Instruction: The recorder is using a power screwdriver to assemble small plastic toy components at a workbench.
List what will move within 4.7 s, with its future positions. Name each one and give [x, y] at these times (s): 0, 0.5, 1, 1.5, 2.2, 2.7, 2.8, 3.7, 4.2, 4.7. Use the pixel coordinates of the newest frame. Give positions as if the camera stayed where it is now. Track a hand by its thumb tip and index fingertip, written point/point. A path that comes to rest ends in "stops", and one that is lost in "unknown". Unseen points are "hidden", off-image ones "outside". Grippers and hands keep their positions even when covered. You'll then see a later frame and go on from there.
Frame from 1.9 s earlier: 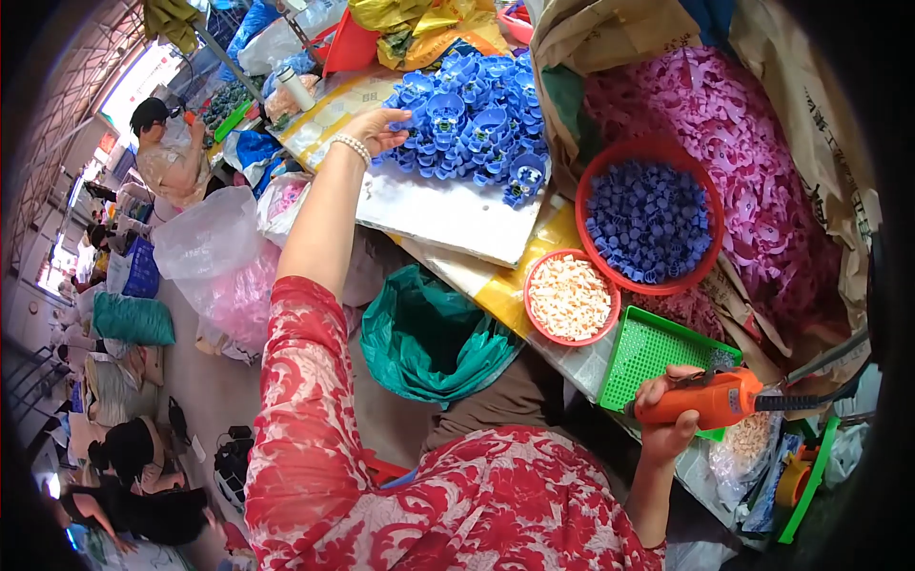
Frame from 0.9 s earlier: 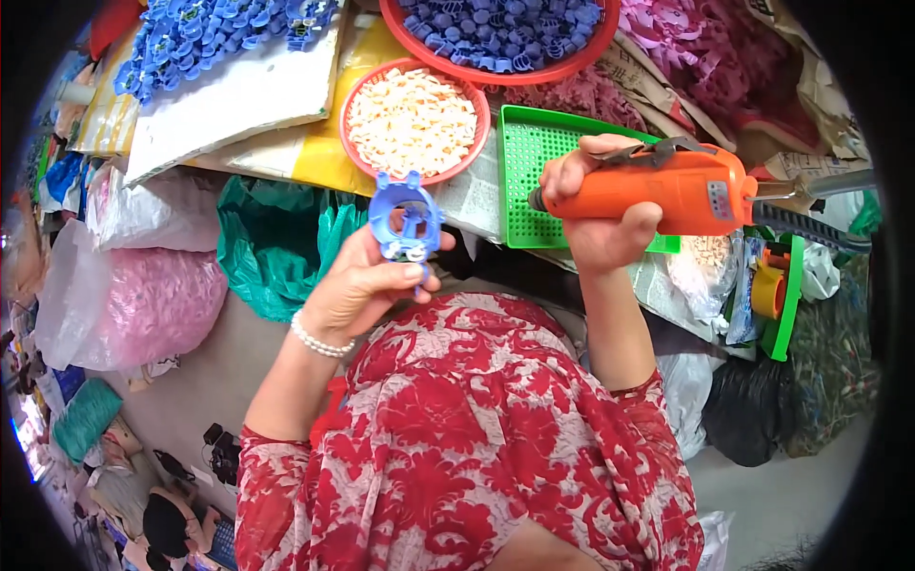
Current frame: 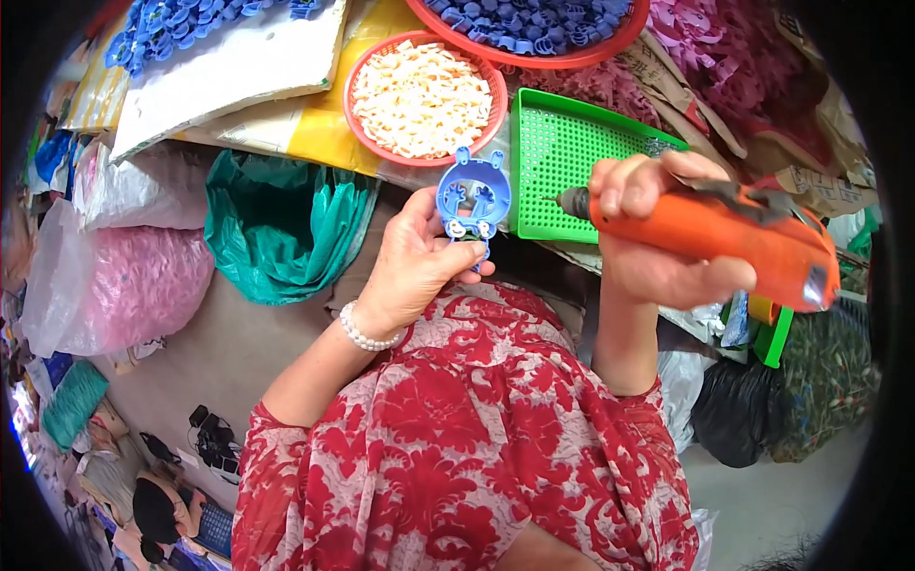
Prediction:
orange power screwdriver: [708, 234] [673, 281] [667, 280] [684, 192] [674, 187] [665, 245] [661, 263] [631, 242] [681, 230] [675, 209]
blue plastic toy shell: [473, 204] [482, 204] [482, 204] [463, 204] [473, 201] [483, 197] [482, 195] [492, 192] [290, 206] hidden
left hand: [481, 243]/[467, 197] [491, 249]/[479, 204] [496, 247]/[483, 208] [476, 246]/[462, 199] [484, 243]/[471, 203] [489, 229]/[478, 202] [488, 230]/[480, 203] [501, 236]/[491, 199] [302, 234]/[269, 202] [188, 8]/[170, 18]
right hand: [752, 307]/[679, 157] [709, 362]/[630, 197] [685, 361]/[596, 205] [713, 232]/[631, 125] [707, 230]/[618, 125] unknown

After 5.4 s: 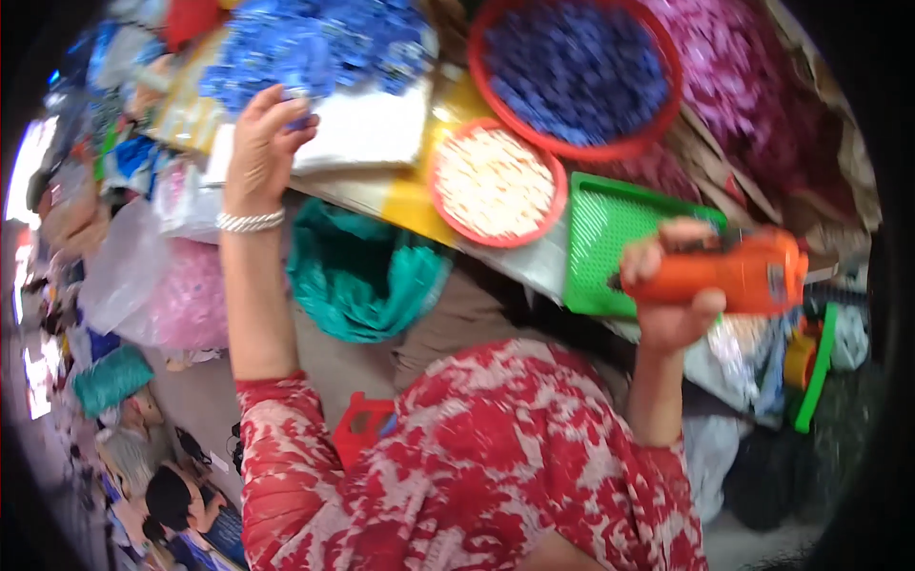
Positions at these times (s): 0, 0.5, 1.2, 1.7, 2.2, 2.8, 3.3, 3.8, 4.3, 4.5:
orange power screwdriver: [712, 276] [699, 241] [714, 265] [685, 329] [673, 323] [696, 261] [692, 260] [709, 300] [653, 317] [652, 308]
blue plastic toy shell: [297, 79] [504, 304] [534, 276] [542, 274] [545, 277] [535, 279] [538, 278] [547, 273] stops
left hand: [303, 102]/[299, 88] [500, 347]/[514, 283] [540, 315]/[534, 275] [549, 314]/[542, 275] [552, 316]/[546, 278] [544, 316]/[538, 279] [544, 313]/[540, 278] [550, 304]/[546, 277] stops
right hand: [728, 307]/[668, 222] [713, 261]/[649, 191] [745, 311]/[681, 199] [713, 400]/[652, 258] [696, 386]/[624, 265] [717, 293]/[652, 206] [710, 283]/[648, 203] [752, 369]/[691, 230] [694, 386]/[612, 255] [686, 369]/[605, 249]

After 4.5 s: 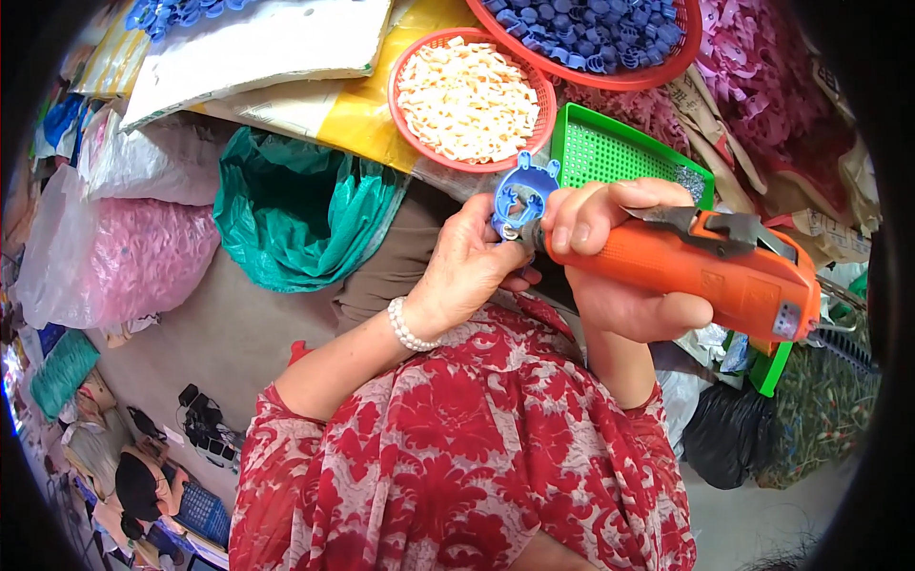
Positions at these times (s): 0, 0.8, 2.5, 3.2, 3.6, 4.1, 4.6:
orange power screwdriver: [683, 267] [742, 309] [739, 248] [722, 184] [704, 202] [703, 202] [718, 216]
blue plastic toy shell: [523, 203] [363, 192] hidden hidden hidden hidden hidden
blue plastic toy shell: hidden hidden outside [453, 218] [490, 228] [497, 220] [511, 220]
left hand: [530, 240]/[521, 211] [382, 227]/[356, 180] outside [451, 272]/[456, 207] [491, 273]/[492, 224] [497, 271]/[495, 213] [513, 273]/[499, 204]
right hand: [713, 341]/[630, 187] [775, 393]/[748, 232] [751, 283]/[687, 174] [707, 177]/[658, 123] [721, 222]/[640, 136] [721, 220]/[642, 137] [747, 244]/[667, 143]

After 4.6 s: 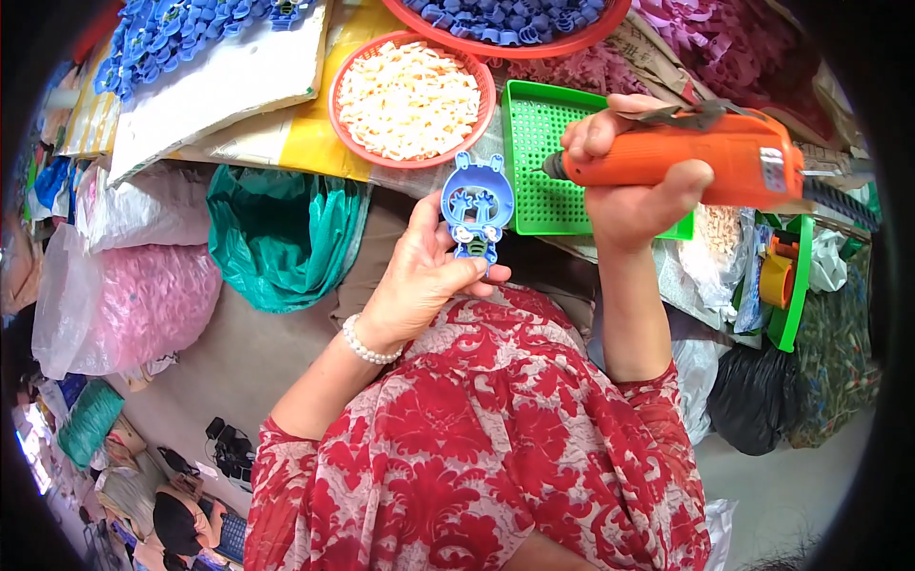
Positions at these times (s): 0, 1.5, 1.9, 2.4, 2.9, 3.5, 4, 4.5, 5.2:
orange power screwdriver: [681, 158] [657, 252] [678, 182] [665, 176] [680, 181] [663, 256] [638, 241] [653, 263] [691, 210]
left hand: [484, 261]/[465, 195] [493, 249]/[475, 202] [480, 255]/[456, 202] [481, 254]/[458, 201] [479, 247]/[465, 200] [489, 240]/[473, 200] [491, 239]/[479, 204] [488, 252]/[473, 201] [240, 159]/[197, 141]
right hand: [718, 181]/[612, 95] [694, 303]/[573, 186] [704, 219]/[610, 119] [696, 203]/[597, 116] [718, 218]/[613, 117] [735, 350]/[610, 174] [688, 302]/[549, 165] [716, 351]/[599, 186] [723, 263]/[627, 148]

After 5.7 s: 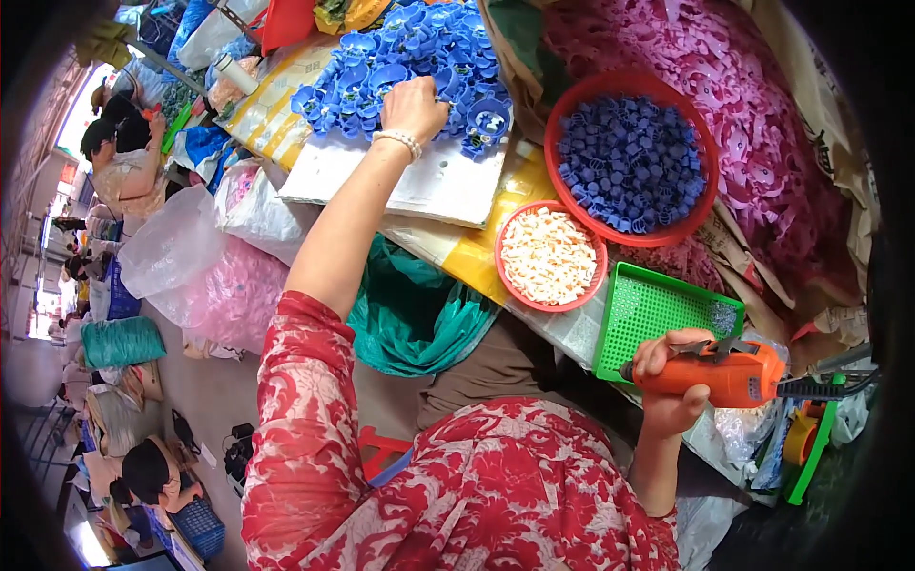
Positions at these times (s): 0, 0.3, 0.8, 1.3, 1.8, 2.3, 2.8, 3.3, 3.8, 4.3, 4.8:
orange power screwdriver: [709, 374] [711, 372] [720, 351] [713, 358] [709, 359] [708, 367] [710, 373] [695, 354] [692, 346] [708, 361] [710, 368]
blue plastic toy shell: hidden [432, 66] [468, 150] [480, 241] [511, 310] [533, 336] [540, 351] [553, 353] [555, 352] [555, 355] [562, 365]
left hand: [448, 103]/[432, 96] [432, 90]/[423, 83] [458, 188]/[435, 146] [489, 278]/[483, 232] [530, 351]/[514, 286] [534, 352]/[541, 309] [548, 373]/[538, 321] [556, 389]/[550, 331] [533, 347]/[551, 327] [558, 383]/[556, 338] [559, 398]/[565, 348]
right hand: [709, 399]/[676, 334] [710, 395]/[680, 333] [722, 370]/[684, 308] [724, 379]/[683, 312] [725, 385]/[682, 311] [724, 389]/[681, 318] [725, 394]/[680, 322] [708, 370]/[663, 304] [697, 361]/[662, 301] [739, 398]/[687, 310] [740, 401]/[689, 315]

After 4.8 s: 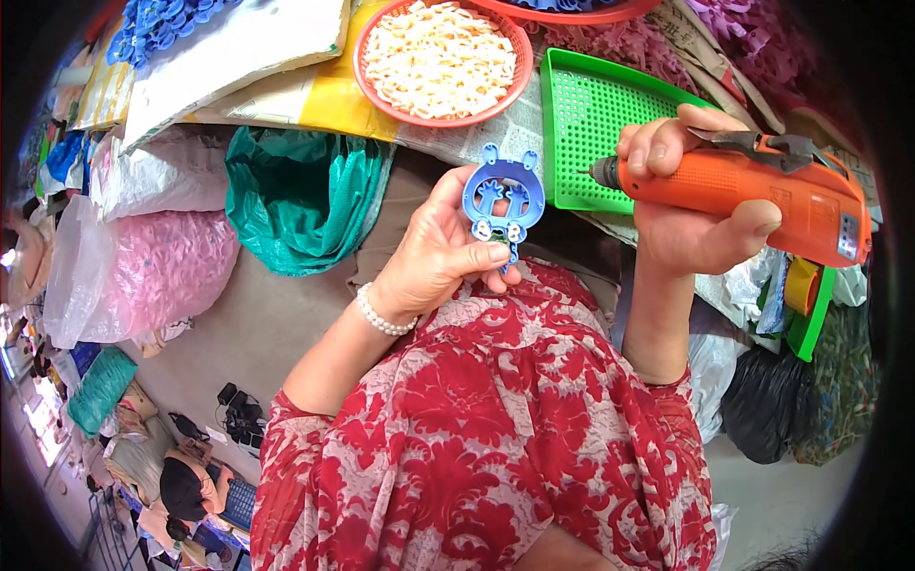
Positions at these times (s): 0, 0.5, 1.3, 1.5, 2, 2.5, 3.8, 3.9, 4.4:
orange power screwdriver: [741, 191] [744, 187] [745, 193] [746, 195] [751, 205] [752, 200] [759, 38] [761, 41] [779, 37]
blue plastic toy shell: [502, 201] [500, 194] [512, 204] [507, 202] [513, 214] [514, 204] [543, 32] [555, 14] [602, 9]
left hand: [509, 248]/[499, 178] [510, 253]/[492, 169] [509, 259]/[512, 183] [511, 262]/[512, 180] [524, 260]/[514, 185] [526, 256]/[513, 180] [518, 66]/[529, 22] [529, 45]/[543, 12] [588, 35]/[592, 11]
right hand: [789, 249]/[690, 106] [787, 224]/[685, 97] [779, 221]/[686, 102] [779, 222]/[688, 106] [782, 234]/[689, 114] [788, 228]/[691, 114] [716, 22]/[708, 14] [721, 25]/[713, 17] [766, 62]/[799, 57]

